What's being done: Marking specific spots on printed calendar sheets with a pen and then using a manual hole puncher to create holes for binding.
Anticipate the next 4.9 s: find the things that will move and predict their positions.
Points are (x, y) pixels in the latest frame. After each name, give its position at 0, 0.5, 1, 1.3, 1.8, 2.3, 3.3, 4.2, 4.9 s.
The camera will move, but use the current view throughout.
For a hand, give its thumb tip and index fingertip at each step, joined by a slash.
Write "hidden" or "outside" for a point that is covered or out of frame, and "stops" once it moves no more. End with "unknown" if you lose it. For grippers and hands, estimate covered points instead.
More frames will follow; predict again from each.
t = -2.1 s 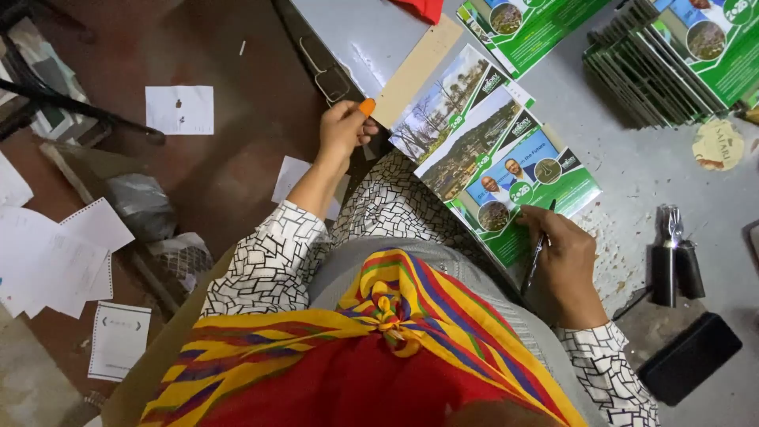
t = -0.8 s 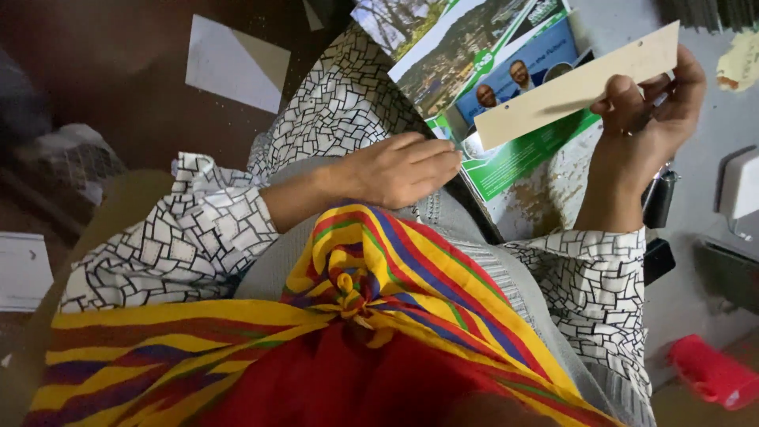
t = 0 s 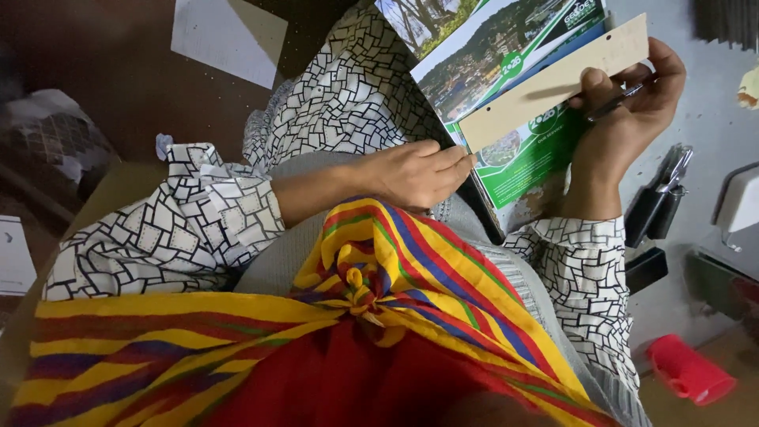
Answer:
beige cardboard template strip with two holes: (554, 84) (548, 83) (546, 83) (541, 87) (537, 88) (540, 86) (539, 87) (536, 83) (535, 82)
black pen: (621, 97) (610, 100) (608, 99) (610, 85) (608, 81) (608, 82) (611, 82) (552, 128) (540, 129)
left hand: (457, 178)/(470, 166) (448, 174)/(451, 162) (447, 174)/(450, 161) (459, 176)/(471, 155) (457, 176)/(475, 153) (464, 172)/(477, 153) (467, 161)/(461, 159) (464, 169)/(462, 164) (464, 171)/(466, 164)
right hand: (593, 72)/(645, 50) (584, 70)/(636, 50) (586, 73)/(639, 49) (577, 75)/(631, 51) (570, 73)/(628, 42) (572, 72)/(629, 43) (586, 85)/(629, 48) (494, 115)/(491, 104) (483, 117)/(484, 104)

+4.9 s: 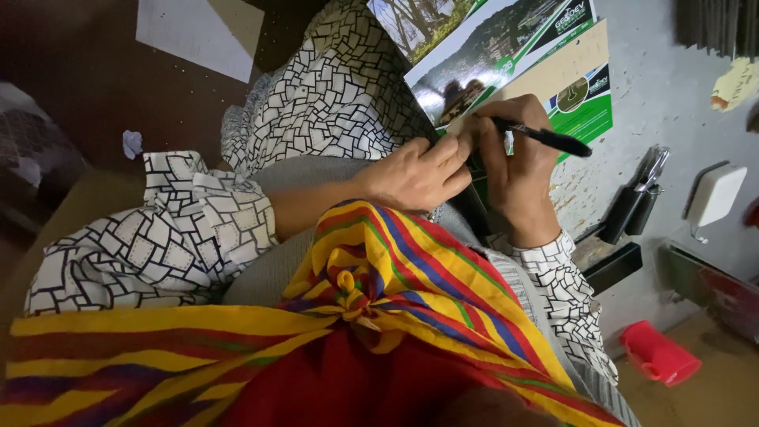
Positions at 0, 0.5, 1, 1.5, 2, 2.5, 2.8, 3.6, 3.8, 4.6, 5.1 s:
beige cardboard template strip with two holes: (530, 85) (532, 84) (535, 92) (565, 76) (539, 68) (534, 67) (530, 67) (530, 65) (531, 66) (547, 70) (588, 81)
black pen: (536, 134) (517, 144) (622, 131) (659, 105) (702, 57) (681, 33) (665, 37) (661, 26) (694, 36) (676, 80) (751, 89)
left hand: (458, 175)/(460, 167) (462, 179)/(459, 170) (465, 177)/(459, 170) (571, 113)/(565, 98) (532, 121)/(542, 104) (529, 124)/(537, 106) (531, 118)/(541, 102) (532, 121)/(537, 106) (530, 123)/(542, 100) (546, 120)/(559, 98) (513, 164)/(542, 160)
right hand: (480, 121)/(480, 108) (472, 124)/(478, 112) (572, 91)/(576, 86) (601, 84)/(598, 77) (639, 42)/(638, 42) (621, 32)/(616, 34) (611, 34)/(609, 33) (609, 31)/(604, 37) (626, 32)/(628, 37) (644, 46)/(663, 37) (671, 45)/(731, 20)

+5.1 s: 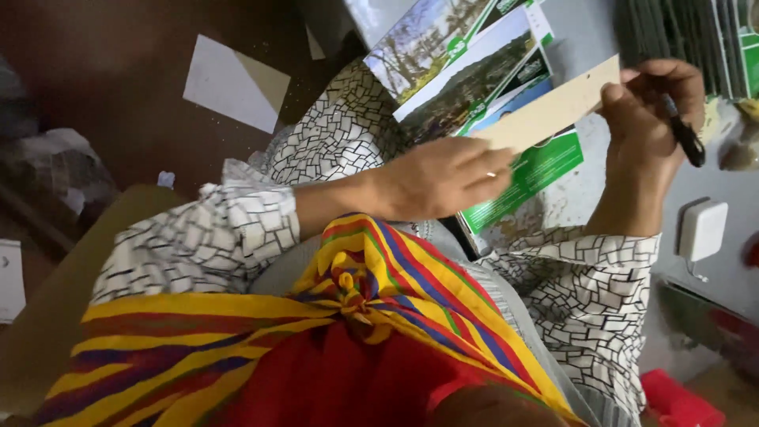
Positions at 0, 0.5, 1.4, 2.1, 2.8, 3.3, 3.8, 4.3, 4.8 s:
beige cardboard template strip with two holes: (543, 116) (478, 75) (466, 69) (458, 75) (456, 76) (455, 75) (453, 72) (463, 65) (463, 62)
black pen: (676, 121) (603, 53) (581, 44) (563, 52) (561, 54) stops
left hand: (487, 183)/(509, 176) (388, 141)/(383, 123) (396, 129)/(394, 118) (398, 129)/(388, 121) (394, 134)/(390, 122) (394, 132)/(390, 122) (392, 135)/(389, 121) (450, 131)/(468, 107) (480, 108)/(500, 65)
right hand: (609, 91)/(648, 70) (546, 34)/(573, 14) (531, 30)/(555, 10) (518, 33)/(547, 12) (516, 34)/(549, 14) (516, 31)/(548, 15) (512, 32)/(545, 12) (512, 35)/(543, 16) (521, 36)/(549, 16)

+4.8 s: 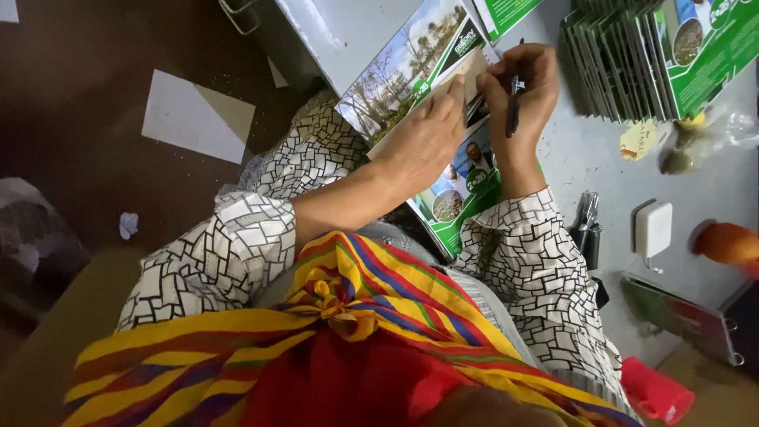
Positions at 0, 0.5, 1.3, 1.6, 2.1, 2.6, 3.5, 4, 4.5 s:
black pen: (516, 91) (534, 40) (503, 50) (514, 35) (502, 53) (516, 103) (468, 119) (430, 127) (420, 139)
left hand: (450, 140)/(466, 100) (450, 137)/(464, 96) (451, 127)/(456, 108) (449, 134)/(457, 108) (451, 136)/(454, 109) (446, 148)/(457, 112) (408, 196)/(413, 167) (408, 193)/(414, 160) (408, 201)/(412, 175)
right hand: (482, 76)/(506, 60) (490, 49)/(488, 54) (474, 54)/(471, 53) (477, 48)/(472, 54) (472, 57)/(470, 55) (492, 84)/(484, 76) (420, 126)/(417, 126) (388, 134)/(388, 130) (384, 136)/(386, 134)

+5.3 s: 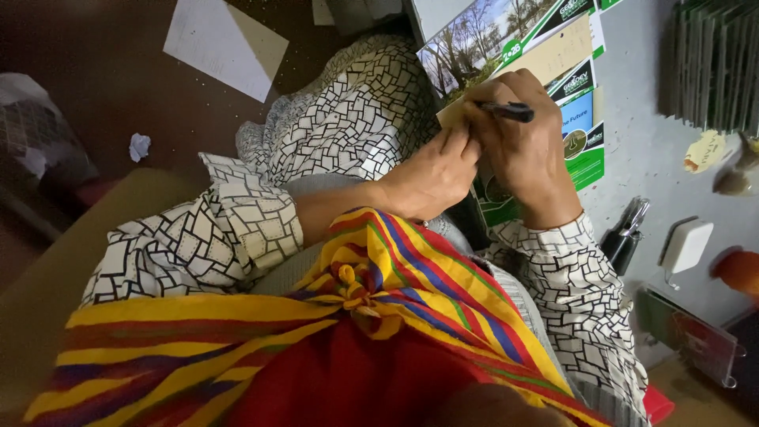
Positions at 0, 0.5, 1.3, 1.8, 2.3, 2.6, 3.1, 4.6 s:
beige cardboard template strip with two holes: (518, 66) (519, 79) (532, 80) (588, 35) (522, 0) outside outside (504, 1)
black pen: (500, 109) (630, 96) (669, 89) (757, 50) outside outside outside outside
left hand: (460, 177)/(469, 152) (473, 170)/(482, 135) (451, 166)/(485, 138) (449, 150)/(469, 124) (426, 128)/(460, 92) (425, 116)/(451, 82) (428, 118)/(447, 78) (430, 137)/(447, 85)
right hand: (470, 98)/(473, 96) (578, 69)/(567, 59) (614, 66)/(659, 46) (683, 20)/outside outside outside outside outside

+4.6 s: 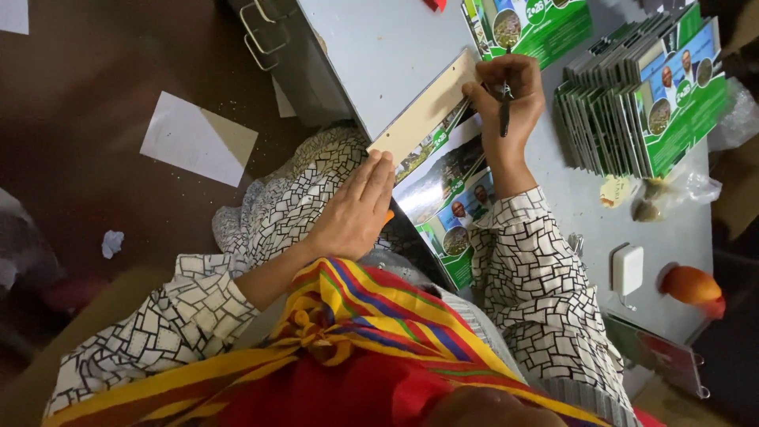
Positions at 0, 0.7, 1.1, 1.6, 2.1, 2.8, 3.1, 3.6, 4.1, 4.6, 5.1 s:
black pen: (505, 94) (497, 95) (496, 95) (494, 93) (495, 93) (496, 94) (497, 94) (493, 97) (439, 120) (429, 123) (425, 121)
left hand: (388, 209)/(395, 168) (392, 211)/(392, 168) (392, 200)/(394, 166) (393, 198)/(395, 165) (384, 193)/(394, 163) (385, 193)/(395, 165) (388, 192)/(396, 164) (391, 196)/(400, 154) (411, 209)/(395, 164) stops
right hand: (466, 85)/(494, 69) (462, 85)/(487, 67) (461, 89)/(484, 68) (459, 90)/(481, 68) (456, 91)/(482, 68) (459, 92)/(482, 68) (460, 92)/(483, 68) (464, 88)/(479, 70) (400, 122)/(400, 126) (391, 124)/(397, 127) (388, 126)/(391, 126)

